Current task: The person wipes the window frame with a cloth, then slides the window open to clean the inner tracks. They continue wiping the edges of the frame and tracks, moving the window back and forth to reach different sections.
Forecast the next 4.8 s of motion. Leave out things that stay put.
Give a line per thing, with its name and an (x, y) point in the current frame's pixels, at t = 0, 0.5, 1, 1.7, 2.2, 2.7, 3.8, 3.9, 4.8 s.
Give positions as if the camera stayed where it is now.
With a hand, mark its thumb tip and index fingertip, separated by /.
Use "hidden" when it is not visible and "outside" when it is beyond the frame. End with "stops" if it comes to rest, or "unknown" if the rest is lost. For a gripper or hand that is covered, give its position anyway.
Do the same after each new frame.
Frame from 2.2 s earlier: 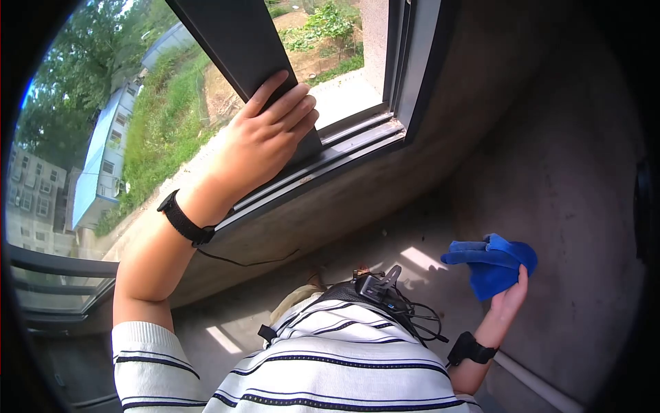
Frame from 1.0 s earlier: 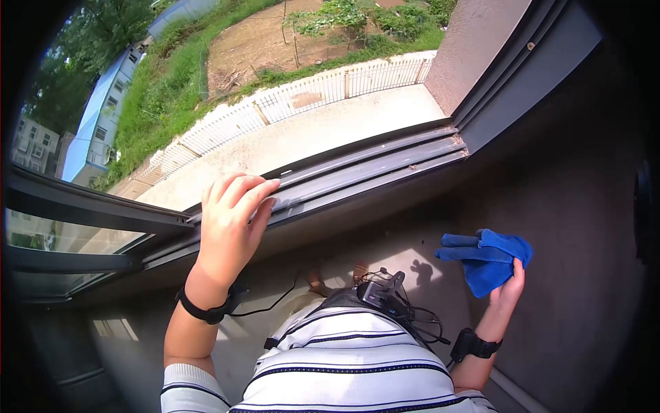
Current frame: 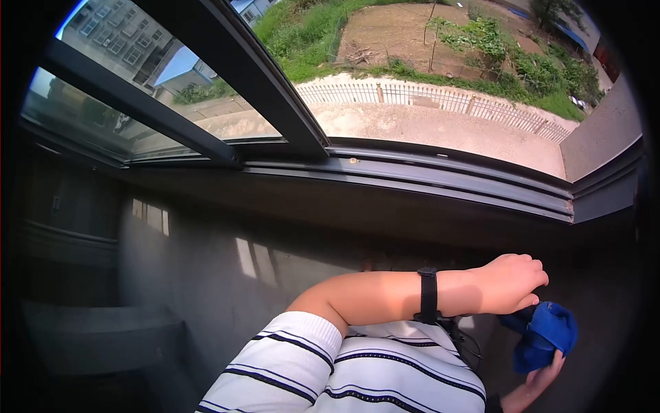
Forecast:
blue cloth: (544, 335) (403, 234) (256, 164) (258, 164) (286, 170) (335, 175) (304, 172) (336, 175) (256, 196)
dark-framed sliding window pane: (165, 77) (165, 77) (165, 77) (185, 121) (225, 106) (227, 110) (219, 101) (219, 99) (235, 86)
left hand: (522, 304)/(544, 277) (383, 250)/(385, 221) (275, 182)/(261, 165) (267, 185)/(259, 167) (319, 185)/(310, 164) (368, 198)/(365, 181) (309, 191)/(301, 162) (345, 203)/(337, 168) (230, 179)/(222, 168)
right hand: (561, 345)/(561, 330) (468, 249)/(472, 221) (454, 175)/(449, 164) (300, 113)/(314, 94) (375, 110)/(388, 98) (376, 107)/(389, 93) (377, 107)/(390, 91) (382, 106)/(395, 92) (412, 110)/(421, 102)

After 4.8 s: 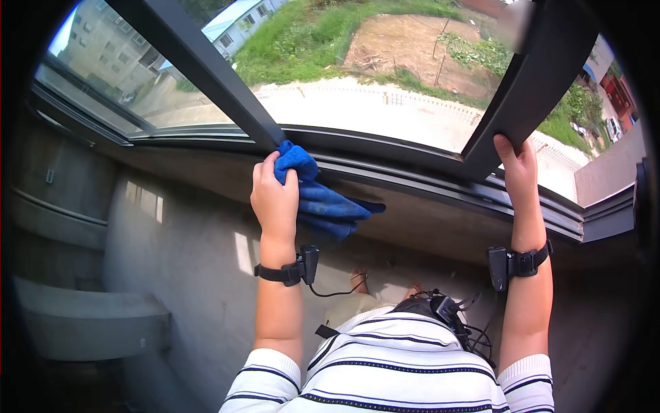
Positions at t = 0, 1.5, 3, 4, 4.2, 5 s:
blue cloth: (315, 192) (415, 198) (245, 168) (319, 158) (370, 170) (300, 175)
dark-framed sliding window pane: (366, 67) (366, 59) (366, 66) (351, 72) (351, 71) (374, 71)
left hand: (288, 169)/(276, 155) (407, 195)/(398, 177) (221, 133)/(213, 129) (352, 167)/(351, 152) (412, 183)/(412, 165) (284, 155)/(284, 145)
right hand: (495, 136)/(494, 128) (498, 135)/(498, 124) (517, 150)/(516, 140) (523, 144)/(517, 135) (524, 143)/(518, 134) (520, 149)/(520, 139)

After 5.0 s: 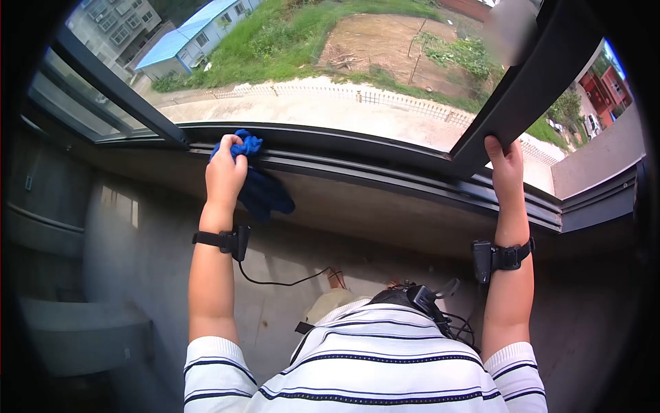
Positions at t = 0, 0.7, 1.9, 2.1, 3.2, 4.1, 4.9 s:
blue cloth: (254, 173) (361, 172) (219, 154) (273, 164) (204, 141) (436, 188) (400, 209)
dark-framed sliding window pane: (325, 62) (326, 63) (326, 49) (328, 50) (330, 44) (333, 49) (309, 53)
left hand: (237, 153)/(238, 143) (403, 187)/(407, 171) (212, 148)/(210, 141) (268, 156)/(266, 146) (202, 146)/(195, 137) (426, 186)/(424, 172) (379, 195)/(402, 180)
right hand: (487, 137)/(488, 127) (489, 138)/(487, 127) (489, 143)/(485, 135) (491, 142)/(486, 134) (496, 142)/(490, 135) (486, 144)/(485, 133) (450, 223)/(463, 197)

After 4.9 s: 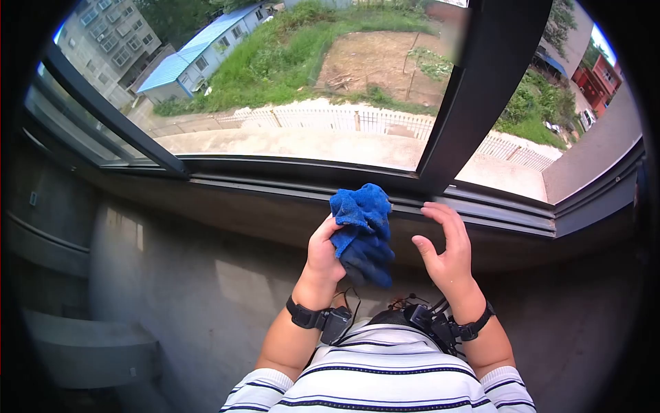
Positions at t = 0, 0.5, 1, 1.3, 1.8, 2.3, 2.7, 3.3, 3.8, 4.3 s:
blue cloth: (362, 229) (371, 249) (325, 249) (346, 253) (358, 211) (265, 187) (199, 175) (192, 173) (209, 178) (322, 207)
left hand: (340, 217)/(363, 201) (346, 239)/(373, 224) (280, 250)/(285, 235) (206, 254)/(210, 245) (153, 196)/(149, 188) (140, 118)/(114, 109) (134, 125)/(127, 114) stops
right hand: (411, 241)/(426, 213) (388, 286)/(377, 264) (370, 226)/(351, 220) (380, 262)/(388, 233) (355, 206)/(370, 201) (256, 201)/(257, 184) (190, 195)/(193, 186) (182, 186)/(184, 178) (209, 189)/(214, 181) (329, 200)/(346, 196)

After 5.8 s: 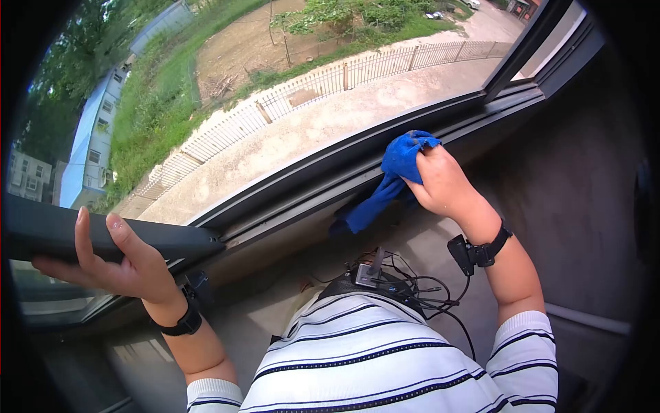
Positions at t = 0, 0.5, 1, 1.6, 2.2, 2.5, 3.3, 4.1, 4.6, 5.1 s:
blue cloth: (400, 167) (546, 130) (419, 174) (440, 153) (565, 134) (539, 155) (232, 243) (279, 219) stops
left hand: (106, 213)/(82, 201) (103, 213)/(79, 201) (99, 215)/(80, 202) (101, 213)/(78, 201) (101, 219)/(79, 205) (100, 220)/(78, 205) (121, 214)/(102, 203) (151, 259)/(106, 266) (170, 247)/(122, 251) (156, 255)/(118, 260)
right hand: (407, 177)/(401, 153) (552, 124)/(549, 114) (425, 187)/(419, 160) (444, 160)/(442, 144) (579, 133)/(577, 126) (564, 143)/(561, 129) (241, 258)/(240, 248) (296, 239)/(287, 231) (296, 245)/(284, 239) (299, 242)/(286, 238)

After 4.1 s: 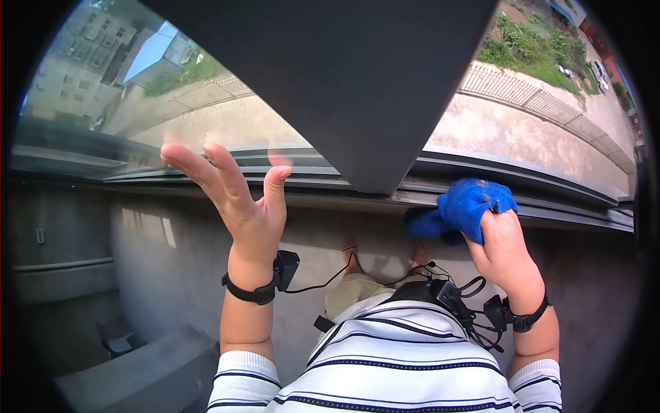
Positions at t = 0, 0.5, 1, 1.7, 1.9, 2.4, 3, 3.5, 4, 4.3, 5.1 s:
blue cloth: (466, 204) (469, 211) (472, 211) (454, 204) (430, 197) (503, 213) (434, 182) (524, 216) (505, 213) (431, 190) (559, 220)
left hand: (283, 160)/(216, 136) (330, 160)/(276, 127) (286, 157)/(243, 138) (273, 155)/(224, 141) (275, 157)/(225, 141) (271, 160)/(223, 144) (268, 161)/(218, 145) (266, 165)/(214, 146) (264, 167)/(206, 146) unknown
right hand: (470, 234)/(470, 221) (471, 241)/(469, 231) (475, 240)/(470, 230) (451, 230)/(453, 225) (422, 225)/(422, 216) (503, 231)/(506, 209) (423, 210)/(420, 200) (534, 216)/(538, 207) (470, 240)/(471, 219) (421, 222)/(418, 213) (569, 224)/(569, 217)

